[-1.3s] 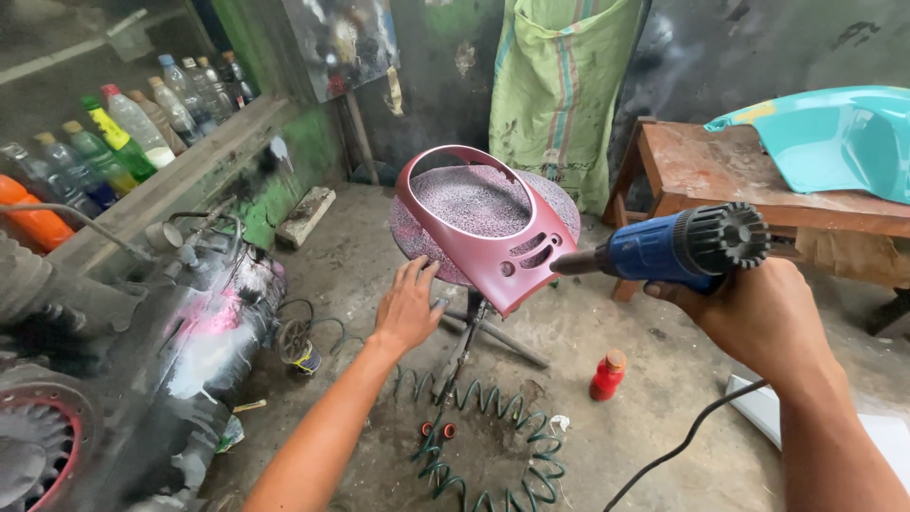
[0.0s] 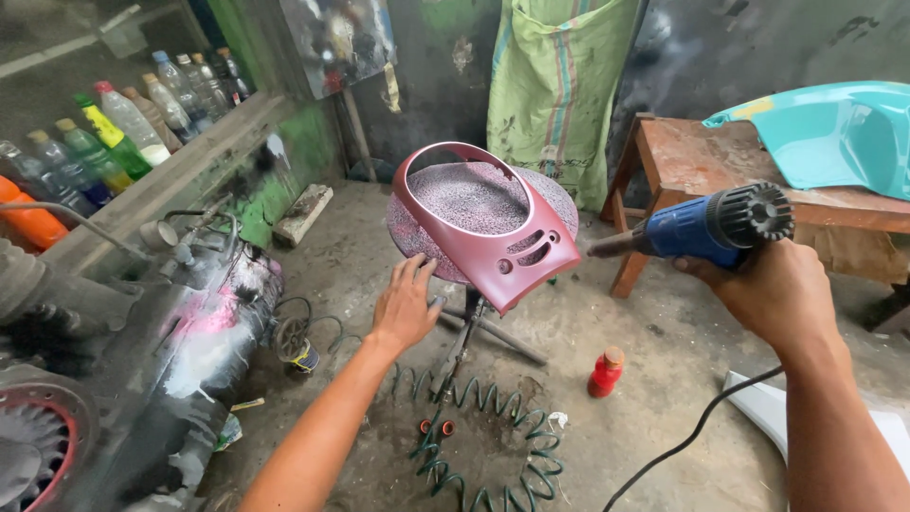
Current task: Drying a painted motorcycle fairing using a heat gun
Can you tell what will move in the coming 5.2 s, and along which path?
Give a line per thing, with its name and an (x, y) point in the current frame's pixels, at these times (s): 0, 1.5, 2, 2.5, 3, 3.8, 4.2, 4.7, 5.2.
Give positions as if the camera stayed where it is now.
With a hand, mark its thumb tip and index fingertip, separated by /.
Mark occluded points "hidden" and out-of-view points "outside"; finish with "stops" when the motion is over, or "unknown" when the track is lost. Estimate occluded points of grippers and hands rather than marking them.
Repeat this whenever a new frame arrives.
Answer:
blue heat gun: (700, 229) (653, 228) (661, 238) (648, 227) (655, 227) (687, 234) (695, 237) (686, 235) (663, 228)
left hand: (442, 301)/(433, 261) (446, 302)/(439, 257) (445, 299)/(440, 258) (470, 306)/(464, 266) (472, 309)/(471, 269) (444, 305)/(444, 262) (445, 307)/(443, 261) (448, 305)/(444, 261) (476, 315)/(474, 272)
right hand: (683, 265)/(733, 263) (636, 268)/(678, 257) (648, 277)/(692, 278) (635, 267)/(677, 253) (640, 265)/(673, 230) (671, 271)/(716, 266) (678, 275)/(727, 276) (670, 273)/(717, 272) (651, 265)/(693, 256)

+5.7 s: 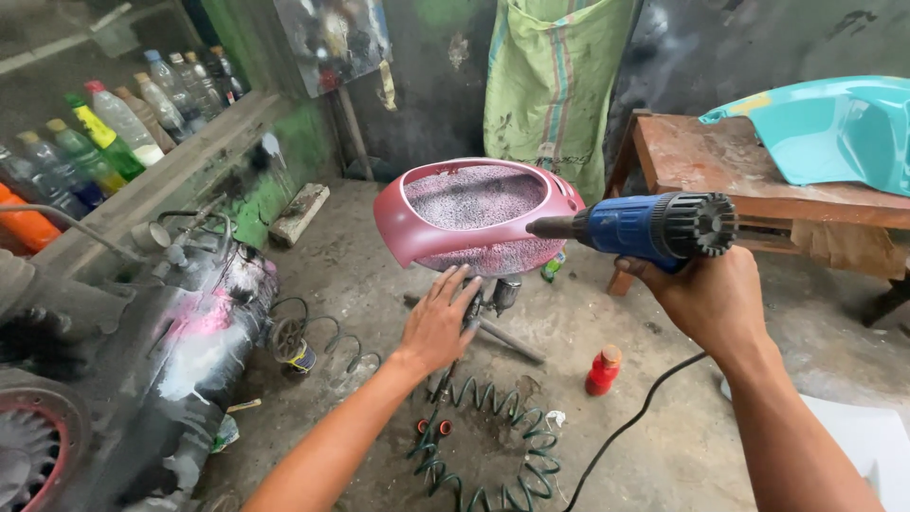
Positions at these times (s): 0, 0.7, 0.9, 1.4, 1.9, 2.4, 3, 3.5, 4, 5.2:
blue heat gun: (643, 229) (619, 236) (622, 234) (637, 232) (636, 232) (625, 236) (614, 242) (624, 238) (640, 229) (631, 242)
left hand: (478, 319)/(479, 279) (466, 317)/(461, 270) (468, 319)/(461, 271) (488, 330)/(486, 281) (487, 345)/(493, 294) (437, 324)/(434, 292) (420, 300)/(399, 252) (421, 298)/(398, 250) (420, 300)/(402, 253) (439, 306)/(426, 267)
right hand: (627, 264)/(664, 253) (607, 275)/(646, 267) (613, 274)/(655, 271) (625, 267)/(663, 268) (625, 268)/(660, 273) (614, 274)/(653, 271) (600, 285)/(638, 274) (613, 281)/(662, 284) (626, 268)/(672, 270) (617, 287)/(657, 277)

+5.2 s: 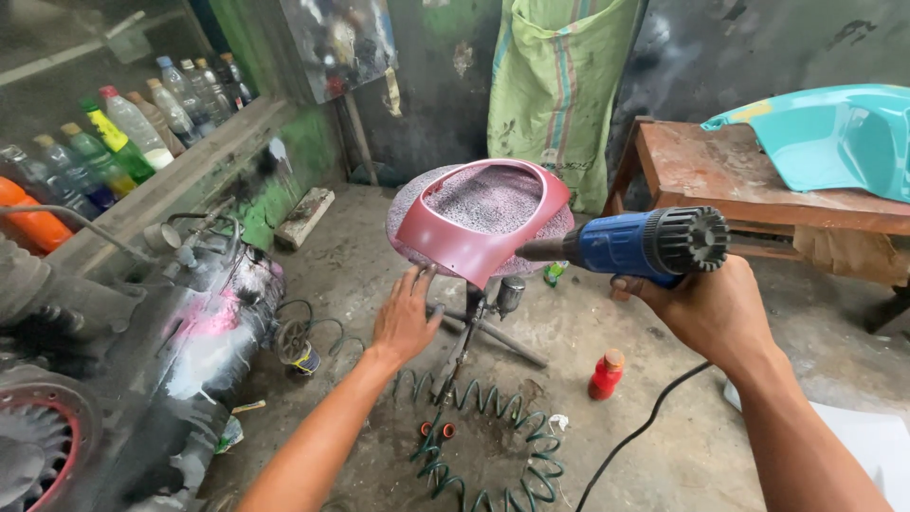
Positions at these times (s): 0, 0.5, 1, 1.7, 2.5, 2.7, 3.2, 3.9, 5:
blue heat gun: (634, 245) (628, 253) (623, 261) (642, 245) (657, 248) (660, 249) (663, 243) (663, 245) (673, 234)
left hand: (444, 308)/(431, 269) (445, 310)/(433, 268) (444, 309)/(434, 268) (437, 311)/(426, 263) (456, 317)/(452, 271) (460, 319)/(457, 272) (440, 316)/(438, 271) (442, 317)/(442, 274) (431, 316)/(430, 281)
right hand: (620, 288)/(660, 279) (620, 295)/(654, 283) (615, 306)/(652, 289) (625, 289)/(665, 268) (636, 293)/(657, 253) (647, 299)/(667, 262) (645, 287)/(677, 235) (647, 294)/(685, 262) (653, 276)/(700, 266)

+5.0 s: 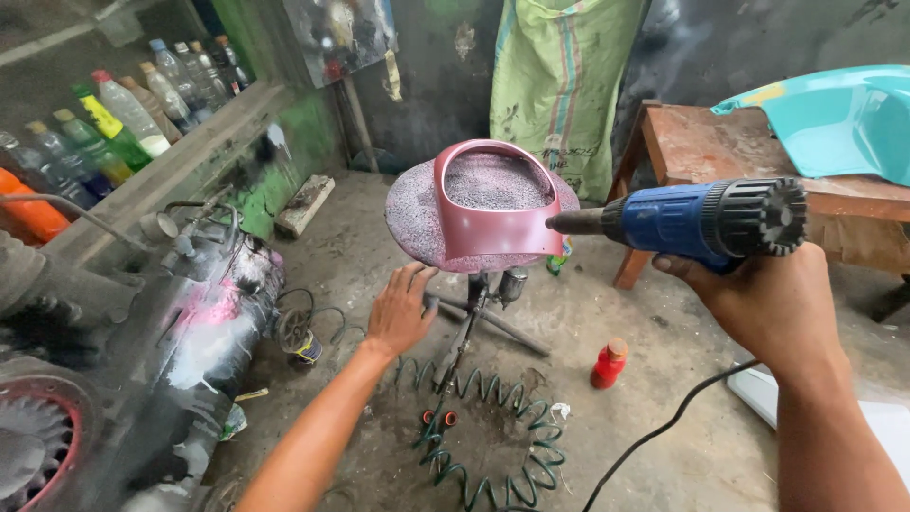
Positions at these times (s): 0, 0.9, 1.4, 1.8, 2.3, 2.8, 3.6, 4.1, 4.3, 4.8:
blue heat gun: (685, 222) (676, 220) (669, 223) (671, 223) (694, 214) (700, 213) (705, 213) (706, 210) (706, 212) (699, 225)
left hand: (434, 305)/(433, 270) (442, 301)/(429, 255) (459, 305)/(453, 261) (467, 306)/(463, 264) (464, 305)/(461, 263) (462, 308)/(462, 262) (455, 304)/(460, 263) (441, 295)/(440, 257) (434, 292)/(429, 252) (425, 291)/(416, 245)
right hand: (664, 265)/(713, 254) (651, 260)/(697, 226) (646, 265)/(690, 230) (647, 263)/(692, 228) (669, 254)/(719, 232) (675, 252)/(728, 234) (678, 253)/(729, 234) (684, 250)/(733, 242) (682, 251)/(730, 237) (680, 268)/(723, 258)

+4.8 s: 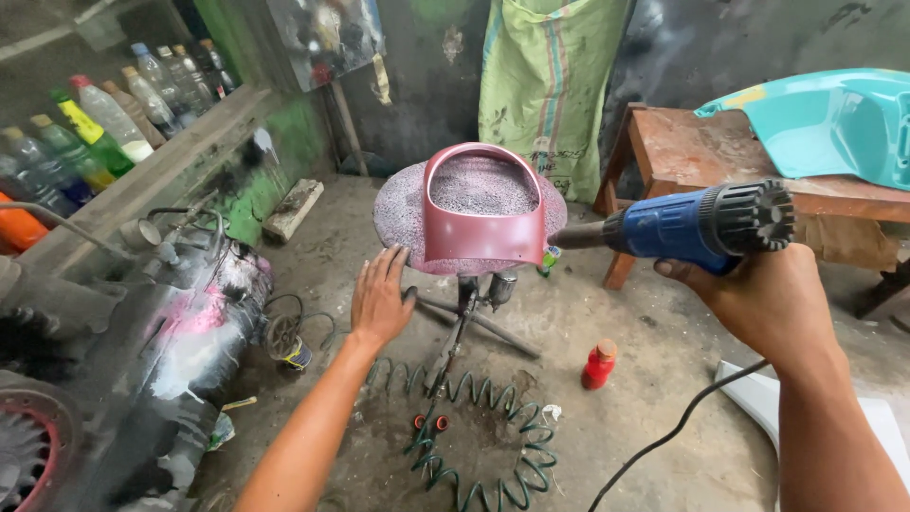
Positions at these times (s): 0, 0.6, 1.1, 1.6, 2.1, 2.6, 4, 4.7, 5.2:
blue heat gun: (682, 226) (683, 226) (677, 218) (669, 219) (684, 215) (671, 219) (694, 220) (661, 238) (638, 244)
left hand: (414, 295)/(405, 249) (417, 295)/(406, 249) (432, 299)/(424, 259) (446, 306)/(442, 264) (446, 304)/(443, 264) (453, 308)/(450, 266) (429, 297)/(420, 254) stops
right hand: (665, 268)/(707, 258) (665, 270)/(705, 256) (658, 259)/(701, 231) (649, 258)/(688, 230) (663, 251)/(709, 232) (653, 261)/(693, 243) (676, 259)/(718, 248) (652, 282)/(684, 259) (625, 290)/(658, 275)

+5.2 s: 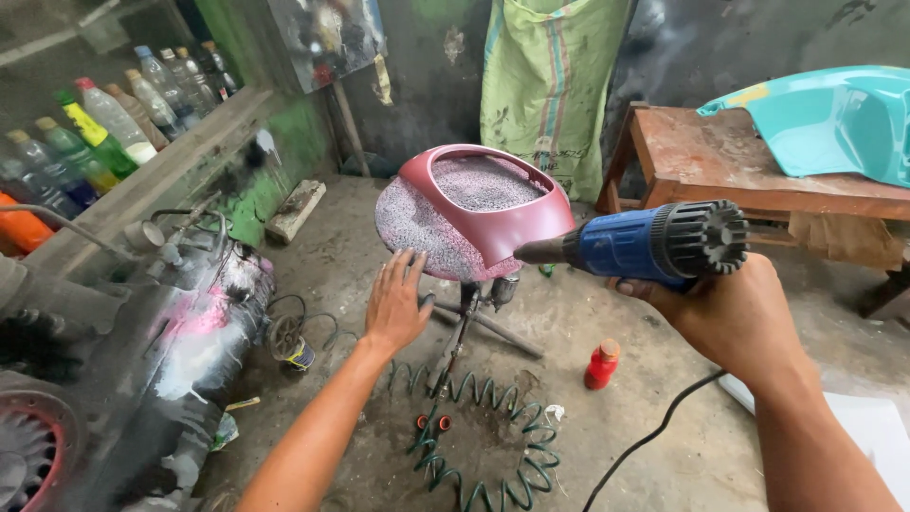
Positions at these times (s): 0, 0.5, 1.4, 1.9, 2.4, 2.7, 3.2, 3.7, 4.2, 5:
blue heat gun: (640, 245) (653, 239) (696, 221) (697, 219) (685, 213) (679, 210) (668, 211) (655, 214) (650, 216) (671, 224)
left hand: (432, 299)/(423, 253) (433, 300)/(424, 254) (425, 297)/(415, 249) (418, 294)/(403, 243) (421, 293)/(405, 243) (427, 295)/(412, 248) (443, 302)/(434, 257) (469, 310)/(466, 265) (478, 314)/(479, 268) (423, 298)/(417, 251)
right hand: (627, 290)/(661, 276) (637, 285)/(649, 236) (680, 264)/(722, 250) (682, 261)/(726, 261) (662, 248)/(706, 231) (657, 248)/(700, 242) (647, 247)/(684, 227) (632, 251)/(670, 224) (628, 251)/(668, 227) (650, 264)/(697, 255)

